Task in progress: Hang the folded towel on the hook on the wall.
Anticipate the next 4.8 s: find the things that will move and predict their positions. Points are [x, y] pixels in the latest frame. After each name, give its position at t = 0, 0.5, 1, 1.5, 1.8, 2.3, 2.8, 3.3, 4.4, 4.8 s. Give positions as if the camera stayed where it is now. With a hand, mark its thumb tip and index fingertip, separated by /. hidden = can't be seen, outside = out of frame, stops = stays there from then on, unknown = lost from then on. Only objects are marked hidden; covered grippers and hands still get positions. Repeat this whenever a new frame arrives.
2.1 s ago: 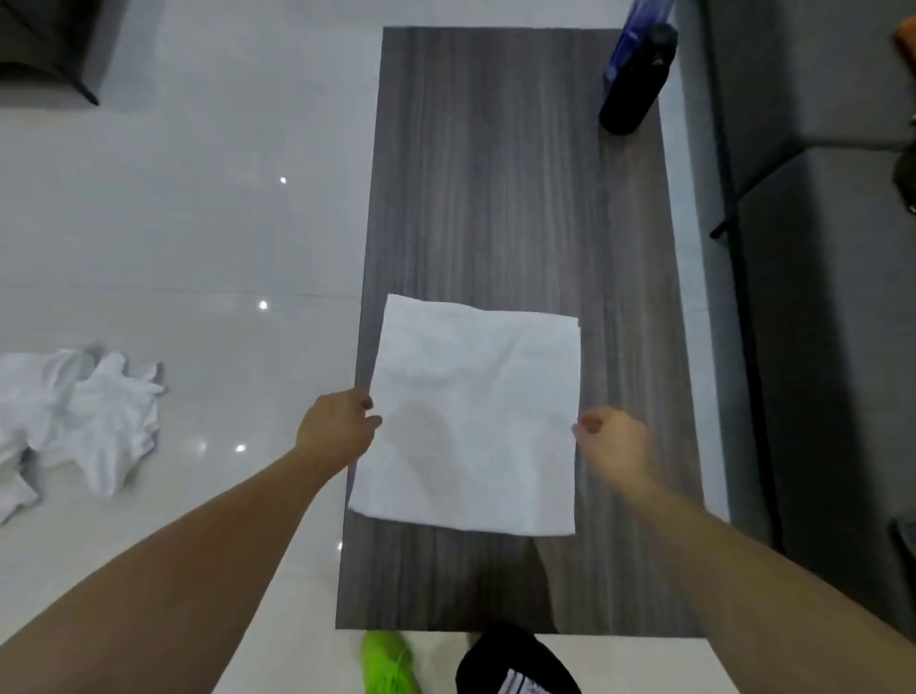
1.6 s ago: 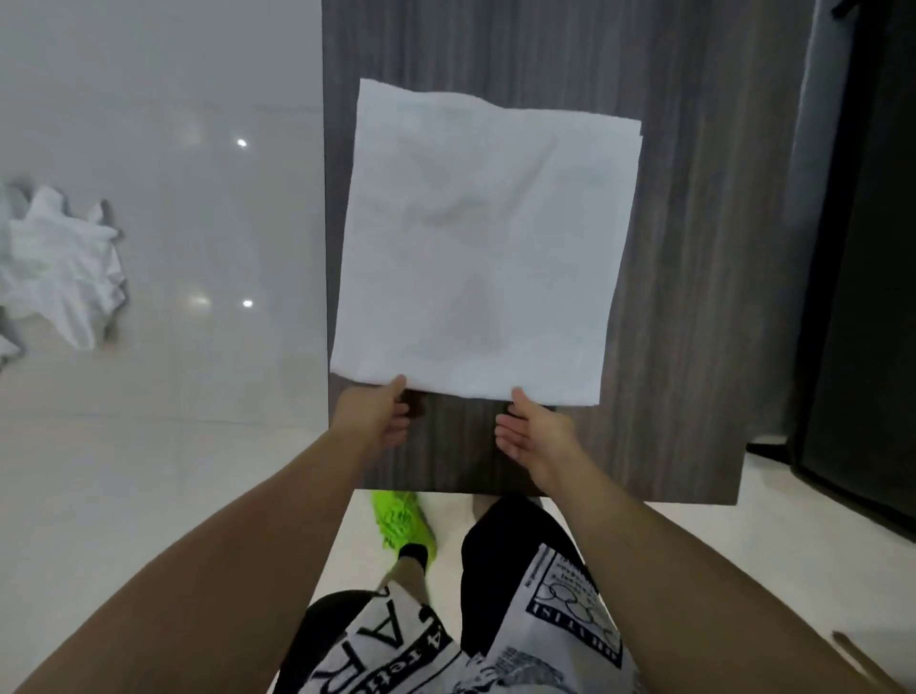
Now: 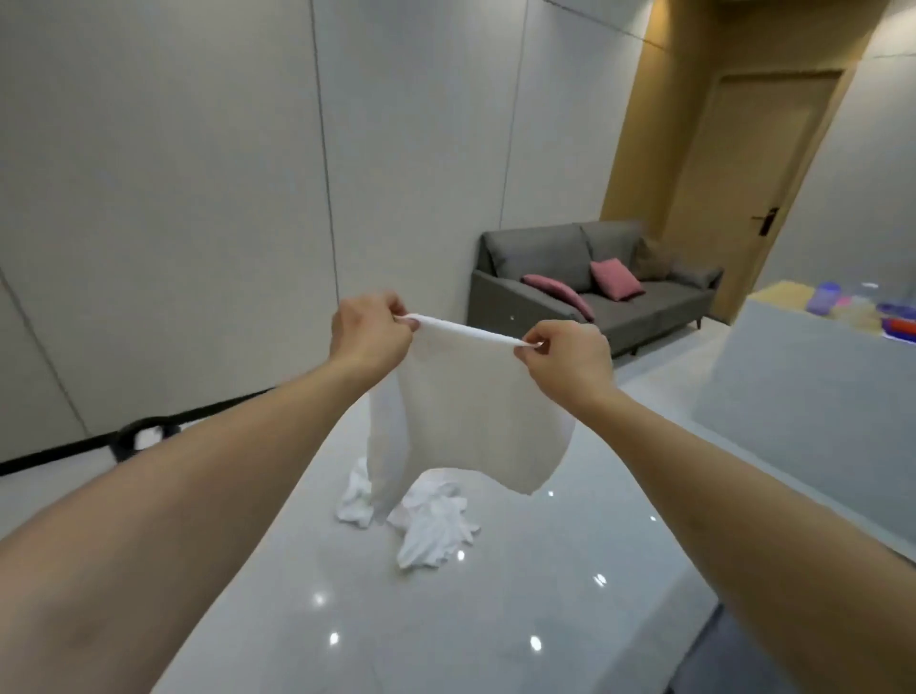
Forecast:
white towel: [465, 408] [46, 355] outside hidden hidden hidden hidden hidden hidden hidden
left hand: [414, 316]/[406, 319] outside outside unknown
right hand: [520, 343]/[523, 346] [68, 255]/[70, 259] outside unknown

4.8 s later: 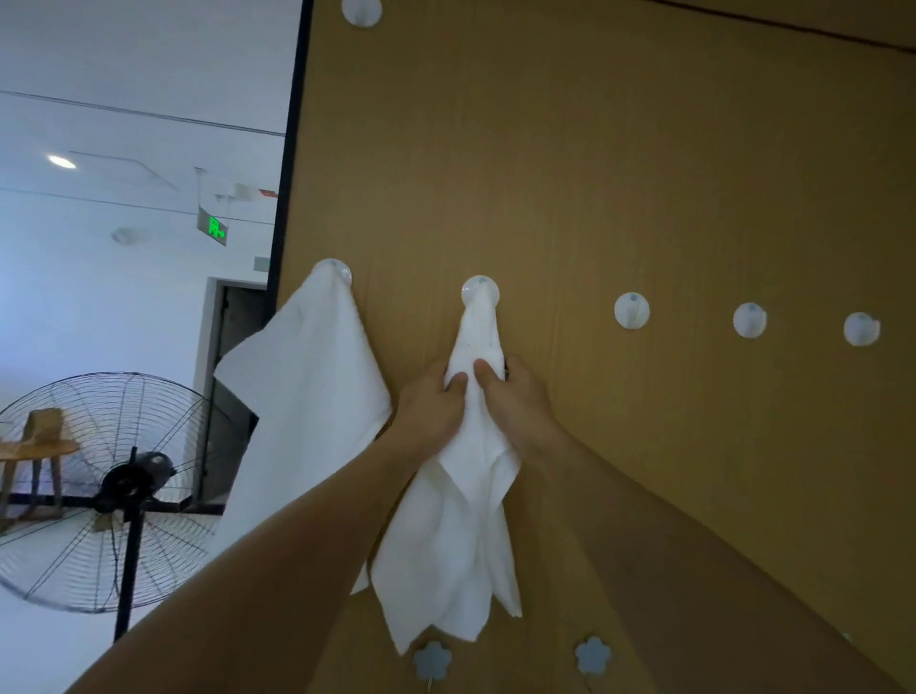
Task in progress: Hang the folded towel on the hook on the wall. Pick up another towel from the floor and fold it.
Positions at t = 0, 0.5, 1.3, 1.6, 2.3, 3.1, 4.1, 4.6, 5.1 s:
white towel: [461, 484] [536, 541] [536, 541] hidden hidden hidden hidden hidden hidden
left hand: [460, 369]/[461, 364] [519, 420]/[491, 378] outside unknown
right hand: [480, 359]/[481, 368] [551, 439]/[564, 398] outside unknown

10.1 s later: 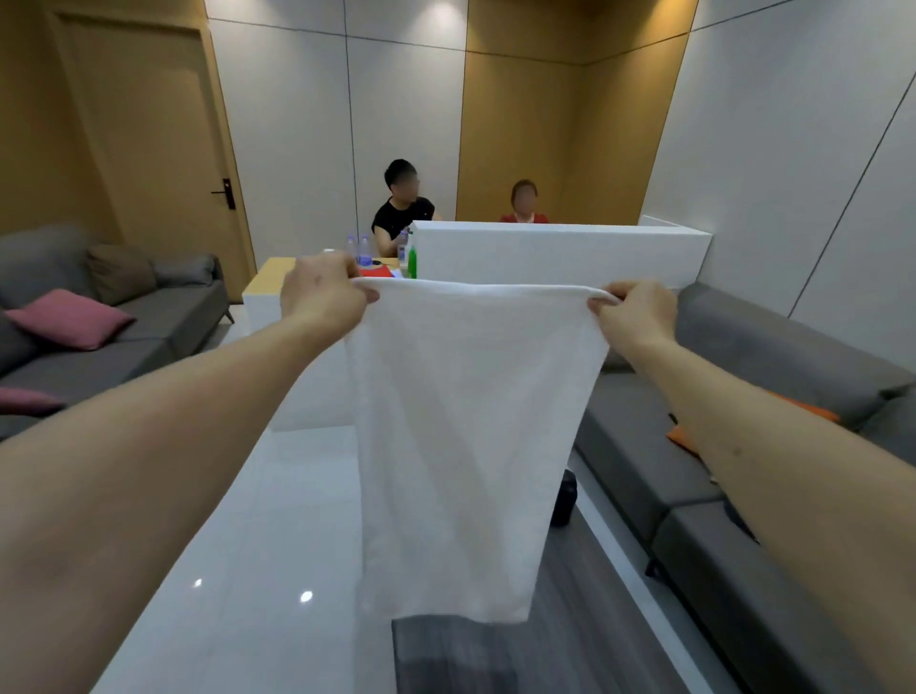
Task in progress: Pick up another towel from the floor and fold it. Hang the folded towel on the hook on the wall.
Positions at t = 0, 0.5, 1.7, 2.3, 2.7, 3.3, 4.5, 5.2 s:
white towel: [461, 444] [566, 541] outside outside outside outside hidden hidden
left hand: [377, 287]/[361, 284] [438, 509]/[429, 518] outside outside outside outside unknown
right hand: [592, 296]/[586, 304] [675, 510]/[664, 513] outside outside outside outside unknown

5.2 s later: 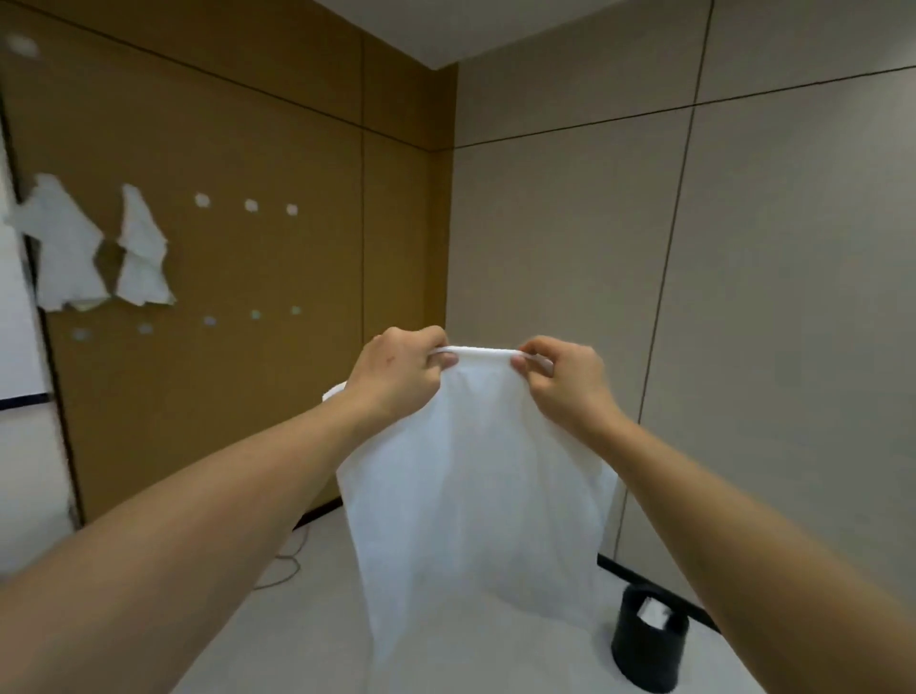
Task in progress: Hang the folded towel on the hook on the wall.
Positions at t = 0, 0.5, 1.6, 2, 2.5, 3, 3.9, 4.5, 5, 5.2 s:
white towel: [479, 486] [315, 382] [286, 290] [244, 280] [221, 259] [217, 250] [217, 258] [211, 251] [211, 251] hidden
left hand: [450, 349]/[441, 360] [296, 282]/[285, 291] [256, 234]/[256, 233] [222, 230]/[228, 230] [207, 216]/[206, 209] [197, 202]/[198, 196] [205, 228]/[206, 227] [210, 249]/[207, 236] [286, 271]/[289, 260] [328, 289]/[334, 278]
right hand: [516, 357]/[517, 359] [345, 291]/[347, 291] [292, 245]/[289, 245] [257, 242]/[253, 237] [228, 217]/[224, 210] [222, 204]/[221, 209] [216, 222]/[214, 228] [222, 251]/[231, 246] [296, 279]/[308, 268] [340, 298]/[353, 286]

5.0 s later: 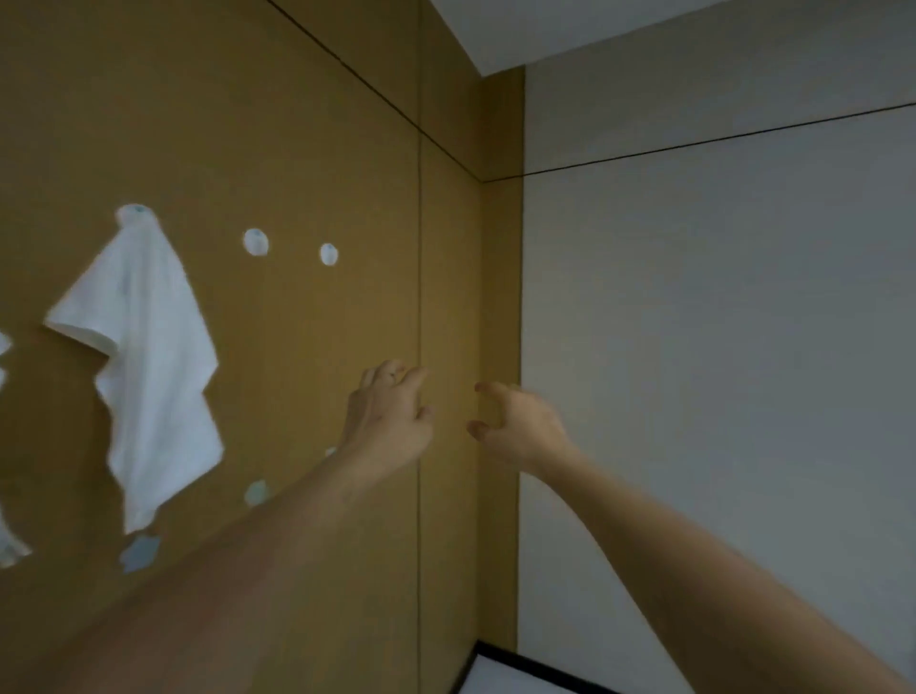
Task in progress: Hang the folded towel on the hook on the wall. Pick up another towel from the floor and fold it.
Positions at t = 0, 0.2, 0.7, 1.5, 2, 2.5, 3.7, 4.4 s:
left hand: [431, 400]/[426, 366] [613, 450]/[605, 412] outside unknown
right hand: [466, 423]/[477, 383] [665, 476]/[669, 430] outside unknown

